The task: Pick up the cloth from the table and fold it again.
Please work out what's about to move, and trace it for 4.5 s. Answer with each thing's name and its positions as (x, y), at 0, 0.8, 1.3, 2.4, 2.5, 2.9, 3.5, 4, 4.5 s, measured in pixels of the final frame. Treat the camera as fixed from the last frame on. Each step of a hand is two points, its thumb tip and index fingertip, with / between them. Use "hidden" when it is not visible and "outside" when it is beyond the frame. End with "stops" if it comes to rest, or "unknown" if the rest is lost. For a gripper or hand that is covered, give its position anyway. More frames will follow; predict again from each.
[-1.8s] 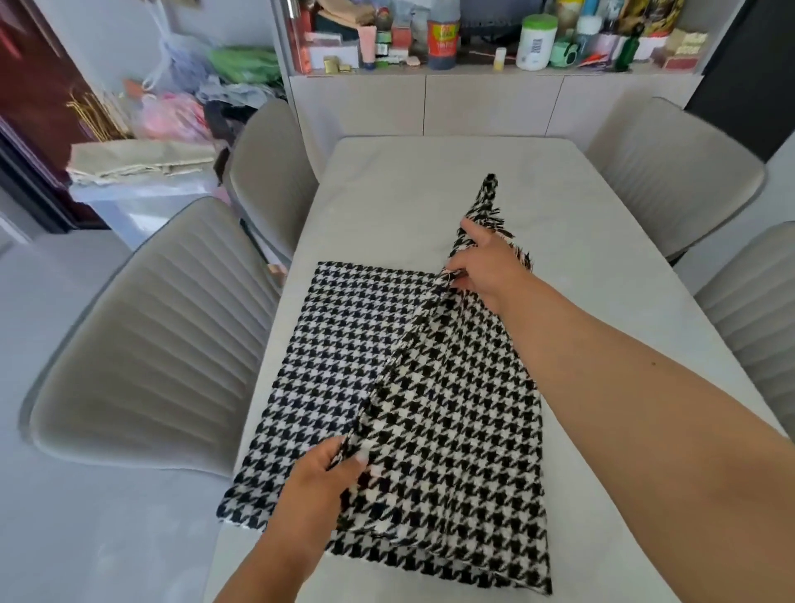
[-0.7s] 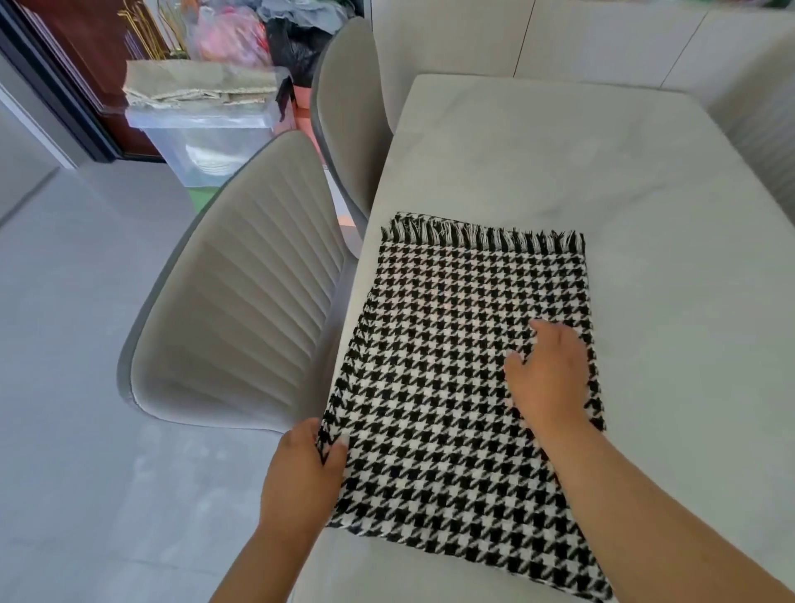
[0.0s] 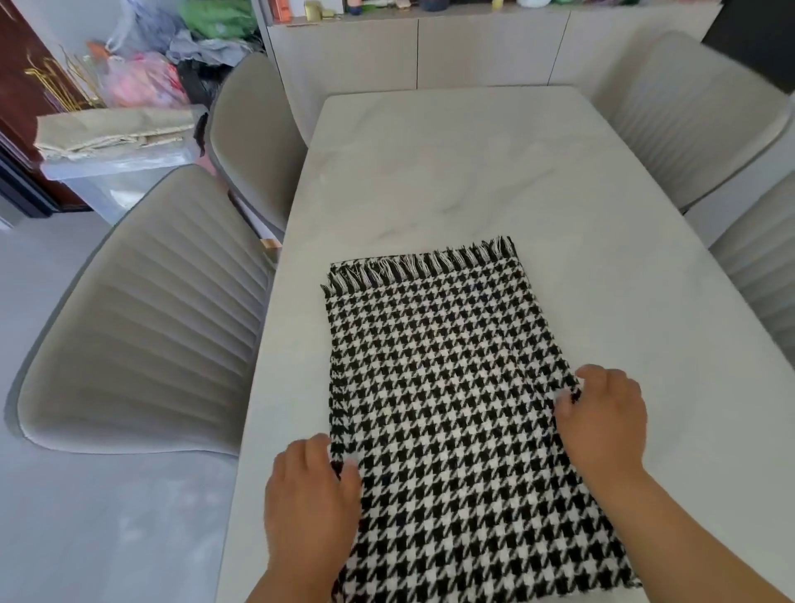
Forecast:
black and white houndstooth cloth: (450, 423) (452, 397) (449, 391) (464, 407) (464, 398) (464, 323) (448, 309) stops
left hand: (351, 454)/(330, 449) (428, 353)/(429, 316) (419, 333)/(416, 302) (369, 504)/(380, 487) (368, 484)/(380, 464) (347, 314)/(354, 302) (338, 245)/(329, 246) (418, 278)/(412, 254) (425, 260)/(410, 232)
right hand: (566, 395)/(582, 382) (491, 345)/(497, 321) (490, 349)/(503, 319) (606, 491)/(604, 436) (624, 467)/(607, 423) (591, 284)/(580, 294) (560, 248)/(561, 247) (478, 281)/(486, 255) (476, 280)/(487, 253)

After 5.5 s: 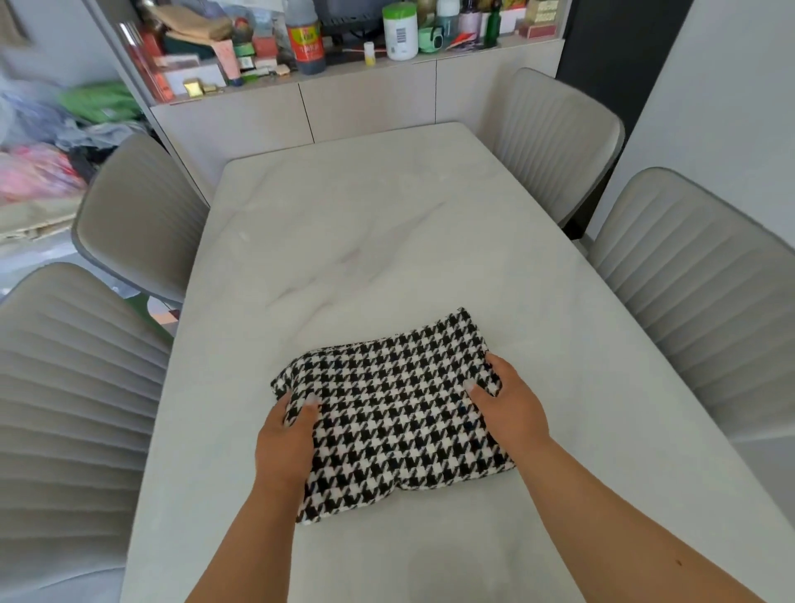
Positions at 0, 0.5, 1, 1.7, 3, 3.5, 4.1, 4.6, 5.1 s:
black and white houndstooth cloth: (394, 413) (498, 420) outside outside outside outside (654, 49) (539, 49) (474, 87)
left hand: (314, 394)/(292, 391) (398, 383)/(365, 368) (677, 488)/(595, 427) outside outside outside/(756, 40) (620, 10)/(602, 21) (502, 11)/(484, 26) (427, 68)/(421, 62)
right hand: (467, 378)/(489, 349) (626, 376)/(637, 332) outside outside outside outside outside (575, 0)/(573, 2) (495, 56)/(501, 51)

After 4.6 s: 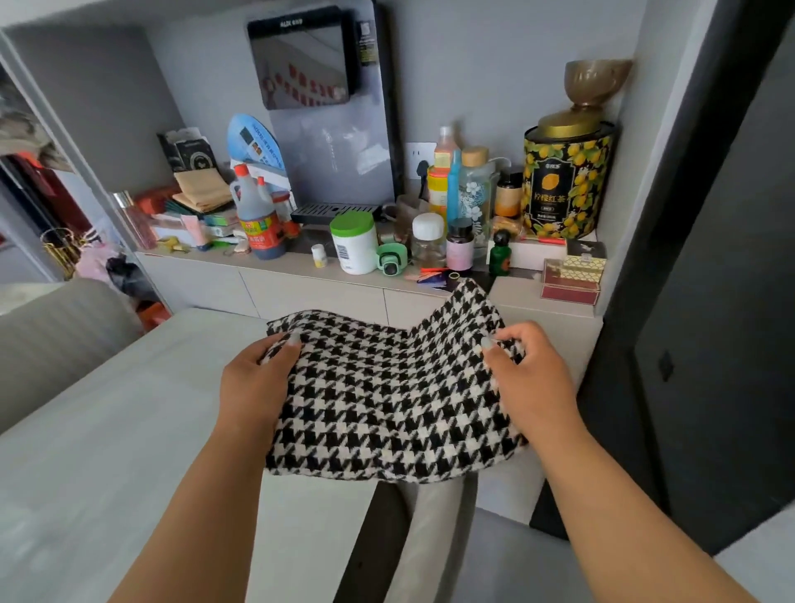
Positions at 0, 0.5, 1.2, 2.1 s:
black and white houndstooth cloth: (391, 392) (358, 362) (341, 357) (325, 366)
left hand: (297, 331)/(292, 332) (278, 329)/(285, 315) (307, 358)/(293, 338) (339, 396)/(309, 390)
right hand: (486, 337)/(489, 335) (398, 337)/(408, 333) (377, 358)/(383, 353) (354, 375)/(357, 361)

